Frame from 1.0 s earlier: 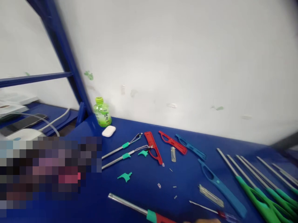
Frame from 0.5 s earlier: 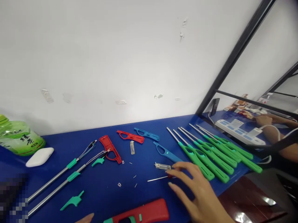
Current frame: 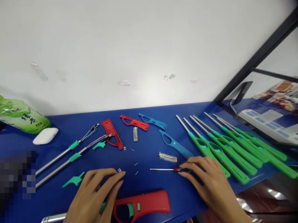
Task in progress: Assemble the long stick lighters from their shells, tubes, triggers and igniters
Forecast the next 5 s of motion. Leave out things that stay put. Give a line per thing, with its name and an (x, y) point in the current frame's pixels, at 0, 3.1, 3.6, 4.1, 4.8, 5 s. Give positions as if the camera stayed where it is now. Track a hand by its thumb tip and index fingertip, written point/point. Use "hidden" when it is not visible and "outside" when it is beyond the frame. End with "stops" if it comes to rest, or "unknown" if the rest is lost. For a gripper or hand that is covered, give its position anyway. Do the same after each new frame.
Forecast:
red stick lighter: (128, 208) (122, 194) stops
screwdriver with red and clear handle: (176, 170) hidden hidden hidden (182, 182) (178, 186)

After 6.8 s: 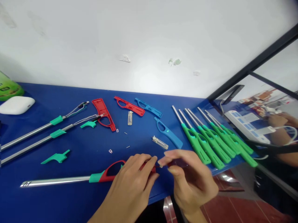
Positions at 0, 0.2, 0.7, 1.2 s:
screwdriver with red and clear handle: (170, 164) (169, 163) (171, 165) (165, 168)
right hand: (176, 163)/(180, 152) (175, 163)/(165, 155) (172, 163)/(175, 154) (168, 171)/(156, 163)

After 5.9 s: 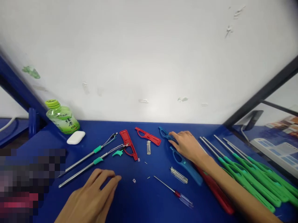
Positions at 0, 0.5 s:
metal tube with green collar and wires: (97, 160) (93, 165)
left hand: (108, 187)/(120, 183) (110, 155)/(118, 153)
right hand: (170, 141)/(170, 138) (149, 144)/(149, 139)

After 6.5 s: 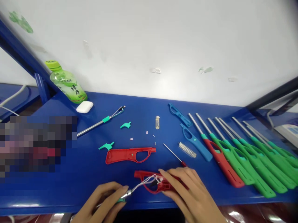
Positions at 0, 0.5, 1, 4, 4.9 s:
red lighter shell half: (156, 180) (158, 186) (160, 186) (164, 181) (165, 181)
metal tube with green collar and wires: hidden hidden (124, 187) (126, 181) (126, 179)
green plastic trigger: (107, 146) (107, 146) (107, 146) (157, 190) (159, 188)
right hand: (170, 191)/(161, 172) (170, 187)/(162, 177) (172, 194)/(166, 190) (172, 190)/(168, 188) (171, 185)/(169, 188)

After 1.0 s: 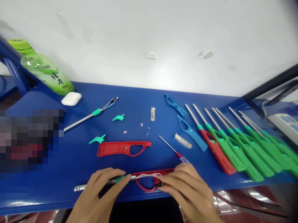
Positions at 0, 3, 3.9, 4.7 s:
red lighter shell half: (154, 178) (158, 173) stops
metal tube with green collar and wires: (117, 180) (119, 174) stops
green plastic trigger: (98, 139) (151, 181) (153, 179) (154, 178)
left hand: (115, 190)/(131, 177) (134, 191)/(147, 174) (131, 181)/(149, 172) (132, 182)/(149, 172)
right hand: (166, 185)/(160, 181) (166, 180)/(162, 179) (165, 176)/(163, 179) (168, 179)/(163, 179)

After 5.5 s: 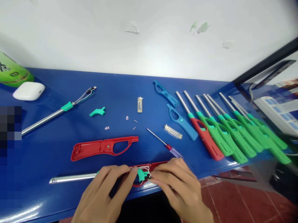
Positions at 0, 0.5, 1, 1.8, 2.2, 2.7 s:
left hand: (116, 188)/(133, 171) (125, 193)/(136, 179) (127, 188)/(136, 175) (125, 189)/(137, 177) (127, 189)/(138, 176) (128, 193)/(138, 178)
right hand: (156, 176)/(149, 177) (155, 176)/(150, 176) (154, 176)/(149, 179) (152, 179)/(149, 179) (154, 174)/(147, 170) (162, 174)/(151, 175)

